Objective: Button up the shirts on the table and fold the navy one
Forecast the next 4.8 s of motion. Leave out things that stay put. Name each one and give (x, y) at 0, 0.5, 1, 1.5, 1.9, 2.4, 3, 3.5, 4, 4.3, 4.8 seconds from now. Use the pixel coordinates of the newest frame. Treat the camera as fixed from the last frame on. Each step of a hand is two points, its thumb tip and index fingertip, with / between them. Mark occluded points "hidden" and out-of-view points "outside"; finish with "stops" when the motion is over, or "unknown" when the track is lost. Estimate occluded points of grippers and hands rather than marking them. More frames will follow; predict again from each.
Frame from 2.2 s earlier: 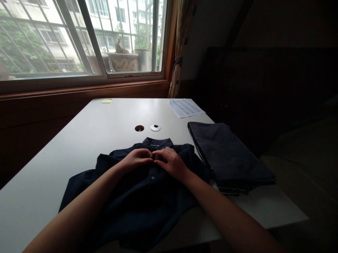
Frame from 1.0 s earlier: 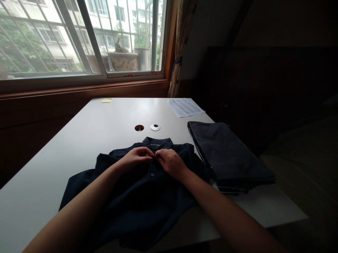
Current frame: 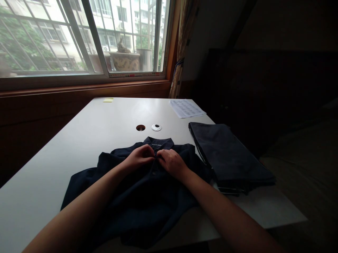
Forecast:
left hand: (155, 159)/(153, 155) (156, 158)/(153, 156) (155, 159)/(153, 156) (155, 158)/(153, 156) (156, 157)/(154, 155) (156, 157)/(152, 155) (155, 156)/(154, 154) (158, 163)/(161, 159) (154, 173)/(157, 171) (150, 164)/(151, 165) (148, 162)/(146, 164)
right hand: (158, 159)/(157, 157) (159, 160)/(158, 157) (158, 161)/(159, 160) (158, 160)/(156, 157) (157, 160)/(157, 159) (157, 159)/(158, 160) (158, 158)/(159, 158) (171, 154)/(168, 151) (172, 155)/(169, 151) (170, 155)/(166, 153) (168, 153)/(164, 150)

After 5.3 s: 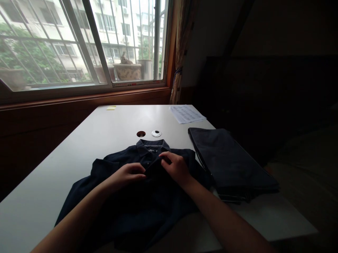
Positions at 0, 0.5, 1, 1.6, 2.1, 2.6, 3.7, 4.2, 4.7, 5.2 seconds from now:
left hand: (146, 177)/(145, 175) (144, 176)/(143, 174) (145, 173)/(143, 172) (145, 175)/(142, 170) (145, 175)/(140, 171) (144, 175)/(138, 173) (145, 176)/(140, 174) stops
right hand: (163, 160)/(159, 157) (160, 162)/(157, 154) (149, 176)/(147, 173) (149, 176)/(151, 173) (148, 178)/(150, 174) (147, 179)/(148, 175) stops

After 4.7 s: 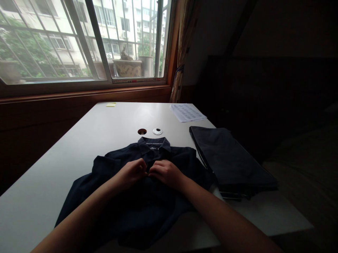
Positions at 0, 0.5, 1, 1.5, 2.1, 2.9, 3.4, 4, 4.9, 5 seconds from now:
left hand: (147, 174)/(145, 172) (146, 173)/(145, 171) (147, 172)/(144, 171) (149, 173)/(146, 169) (148, 171)/(143, 168) (149, 170)/(143, 166) (148, 170)/(140, 168) stops
right hand: (150, 175)/(151, 173) (150, 176)/(150, 173) (149, 177)/(150, 174) (150, 176)/(151, 174) (150, 175)/(151, 173) (150, 173)/(152, 172) (150, 175)/(151, 173) (150, 175)/(147, 162) (152, 174)/(151, 168) (152, 174)/(151, 169)

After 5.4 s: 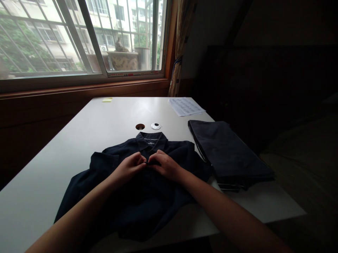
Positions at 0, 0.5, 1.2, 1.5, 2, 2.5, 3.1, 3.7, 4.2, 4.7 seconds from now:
left hand: (147, 164)/(142, 165) (148, 166)/(145, 167) (148, 164)/(144, 165) (147, 165)/(145, 165) (145, 166)/(146, 167) (145, 165)/(145, 166) (146, 166)/(146, 168) (147, 164)/(141, 166) (147, 164)/(141, 166) (144, 167)/(148, 170)

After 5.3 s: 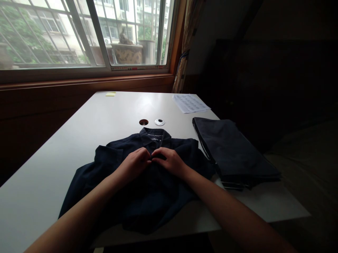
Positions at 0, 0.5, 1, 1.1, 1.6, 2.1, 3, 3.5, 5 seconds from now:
right hand: (154, 161)/(153, 156) (153, 161)/(151, 159) (153, 163)/(152, 160) (153, 163)/(151, 160) (154, 163)/(152, 161) (155, 161)/(153, 160) (155, 162)/(154, 161) (155, 161)/(154, 159) (177, 155)/(182, 153)

